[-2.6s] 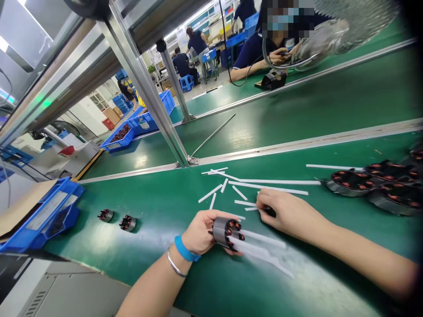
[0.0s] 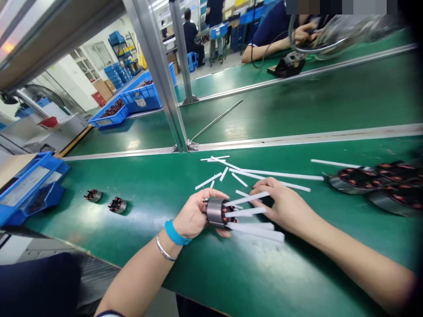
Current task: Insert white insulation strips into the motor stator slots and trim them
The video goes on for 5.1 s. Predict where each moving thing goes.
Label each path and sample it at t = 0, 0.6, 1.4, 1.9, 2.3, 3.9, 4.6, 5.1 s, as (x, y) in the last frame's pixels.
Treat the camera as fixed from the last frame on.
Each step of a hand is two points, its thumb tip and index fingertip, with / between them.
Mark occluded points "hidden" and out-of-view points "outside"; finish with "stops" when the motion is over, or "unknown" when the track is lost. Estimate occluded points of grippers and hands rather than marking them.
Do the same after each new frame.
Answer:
motor stator with long white strips: (217, 212) (235, 222) (245, 227) (251, 237) (255, 237) hidden hidden hidden
steel motor stator with copper windings: hidden hidden (179, 194) (179, 194) (179, 194) (179, 194) (179, 194) (184, 185)
short white insulation strip: (246, 195) (271, 220) hidden hidden hidden hidden hidden hidden
left hand: (231, 216)/(228, 204) (234, 224)/(245, 213) (236, 230)/(244, 211) (241, 236)/(241, 229) (246, 236)/(251, 226) unknown
right hand: (252, 198)/(254, 196) (277, 233)/(284, 228) (250, 233)/(252, 223) (253, 235)/(265, 238) (249, 234)/(272, 242) unknown

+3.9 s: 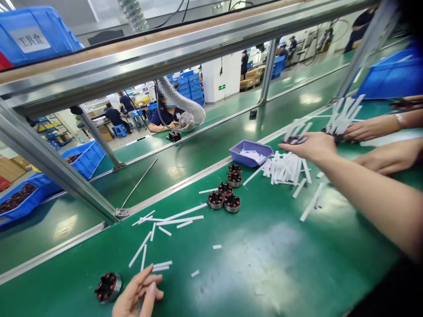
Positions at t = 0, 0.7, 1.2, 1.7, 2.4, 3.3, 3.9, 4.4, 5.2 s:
steel motor stator with copper windings: (108, 287) (108, 287) (106, 278) (158, 291) (175, 295) (174, 312) (162, 297) (149, 292) (164, 288)
short white insulation strip: (163, 263) (163, 263) (165, 272) (176, 280) (165, 296) (182, 288) (177, 283) (165, 284) hidden
short white insulation strip: (161, 269) (161, 269) (161, 269) hidden hidden hidden hidden (176, 266) (175, 278)

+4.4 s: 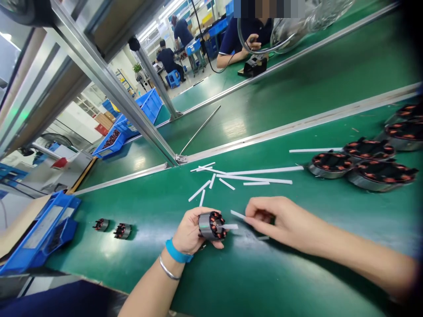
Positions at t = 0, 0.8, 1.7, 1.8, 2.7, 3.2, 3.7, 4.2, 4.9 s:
steel motor stator with copper windings: (211, 225) (226, 228) (238, 249) (231, 247) (219, 230) (230, 231) (235, 242) (212, 235) (235, 234)
short white insulation strip: (242, 217) (245, 227) hidden hidden hidden hidden hidden hidden hidden
short white insulation strip: (256, 183) (256, 183) (256, 183) (256, 183) (249, 214) (249, 232) hidden hidden hidden
short white insulation strip: (227, 183) (227, 183) (227, 183) (227, 183) (227, 183) (227, 183) (227, 183) (223, 185) (259, 248)
left hand: (220, 227)/(220, 213) (223, 237)/(232, 215) (234, 250)/(234, 238) (236, 251)/(233, 235) (227, 235)/(226, 218) (228, 244)/(234, 215) (230, 246)/(234, 233) (223, 242)/(219, 222) (233, 248)/(239, 222)
right hand: (242, 219)/(250, 230) (235, 226)/(243, 231) (234, 242)/(253, 250) (238, 234)/(254, 242) (255, 217)/(264, 224) (238, 227)/(244, 230) (232, 236)/(242, 248) (225, 191)/(234, 193) (243, 229)/(250, 240)

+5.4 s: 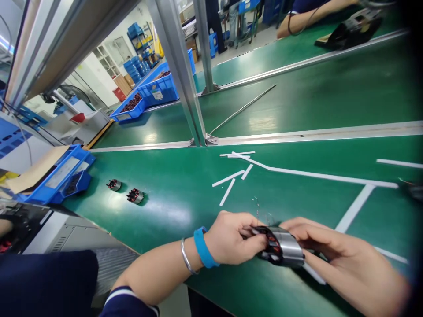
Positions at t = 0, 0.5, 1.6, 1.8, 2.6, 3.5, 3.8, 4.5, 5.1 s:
steel motor stator with copper windings: (283, 247) (295, 262) (243, 226) (244, 227) (278, 243) (219, 204) (200, 184) (213, 197) (252, 226)
short white insulation strip: (313, 273) (335, 289) (279, 252) (282, 253) (306, 268) hidden hidden hidden hidden
short white insulation strip: (247, 172) (247, 172) (298, 240) (299, 241) (306, 250) hidden hidden hidden hidden
short white insulation strip: (227, 192) (227, 192) (227, 192) (227, 192) (227, 192) (227, 192) (227, 192) (230, 185) (296, 216)
left hand: (270, 243)/(273, 239) (272, 248)/(279, 249) (271, 235)/(271, 219) (265, 230)/(273, 224) (270, 245)/(271, 234) (237, 203)/(236, 193) (208, 179)/(206, 177) (231, 197)/(225, 190) (264, 235)/(278, 213)
right hand: (283, 245)/(283, 251) (292, 257)/(294, 267) (313, 239)/(317, 253) (308, 242)/(311, 255) (285, 244)/(293, 256) (351, 227)/(327, 221) (251, 171)/(247, 165) (235, 194)/(237, 193) (293, 232)/(290, 237)

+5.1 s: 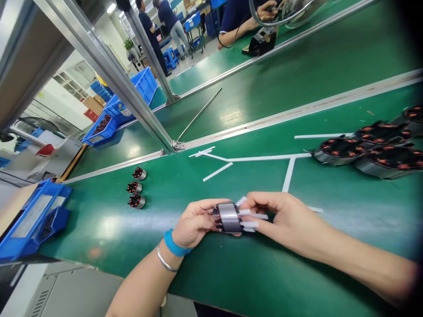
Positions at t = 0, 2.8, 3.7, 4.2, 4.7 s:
long white insulation strip: (288, 178) (279, 188) (241, 189) (257, 188) (289, 184)
left hand: (221, 226)/(231, 202) (152, 201)/(129, 187) (144, 176)/(127, 173) unknown
right hand: (240, 216)/(242, 220) (266, 230)/(254, 222) (238, 195)/(246, 191) (274, 190)/(283, 192) (309, 196)/(319, 199)

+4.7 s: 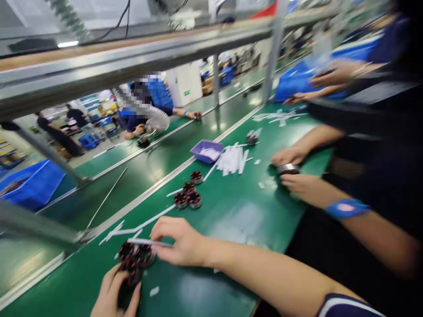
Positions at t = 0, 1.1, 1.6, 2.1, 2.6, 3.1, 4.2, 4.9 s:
steel motor stator with copper windings: hidden (177, 297) (178, 305) outside (148, 312) (161, 304) (160, 305) (151, 316)
long white insulation strip: (151, 242) (187, 300) (184, 291) (181, 283) (169, 293) (194, 292) (164, 298) (173, 307)
white insulation strip: (126, 234) (126, 234) (126, 234) (126, 234) (128, 234) (149, 286) (154, 284) (157, 289)

